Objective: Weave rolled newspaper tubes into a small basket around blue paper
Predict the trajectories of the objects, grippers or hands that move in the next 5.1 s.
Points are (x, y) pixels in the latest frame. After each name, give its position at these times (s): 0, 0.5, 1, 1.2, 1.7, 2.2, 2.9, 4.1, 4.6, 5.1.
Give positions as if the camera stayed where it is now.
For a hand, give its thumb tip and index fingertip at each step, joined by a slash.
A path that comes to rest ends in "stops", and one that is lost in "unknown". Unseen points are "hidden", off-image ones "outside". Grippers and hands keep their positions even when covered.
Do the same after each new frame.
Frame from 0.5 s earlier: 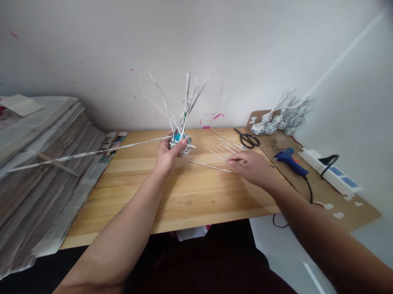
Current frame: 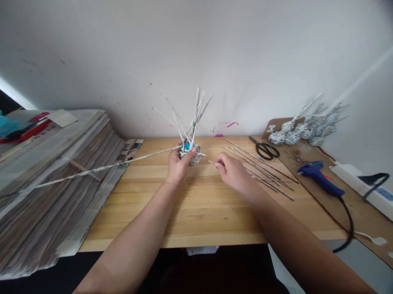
woven newspaper basket with blue paper center: (190, 153) (194, 156) (195, 156) (195, 156) (195, 156) (194, 155) (194, 154) (196, 155) stops
rolled newspaper tube: (237, 171) (237, 164) (236, 167) (235, 167) (234, 166) (233, 164) (232, 166) (233, 168) stops
left hand: (196, 148)/(189, 143) (201, 152)/(194, 144) (201, 153)/(194, 144) (202, 154)/(195, 144) (201, 153)/(194, 143) (201, 153)/(194, 144) (200, 152)/(192, 141) (203, 153)/(196, 144) (204, 155)/(197, 145) (206, 156)/(199, 146)
right hand: (217, 164)/(214, 165) (219, 156)/(215, 159) (220, 162)/(218, 166) (217, 162)/(216, 165) (216, 163)/(214, 162) (219, 159)/(211, 159) (224, 150)/(217, 160) (216, 160)/(213, 162) (215, 162)/(212, 165) (215, 164)/(214, 167)

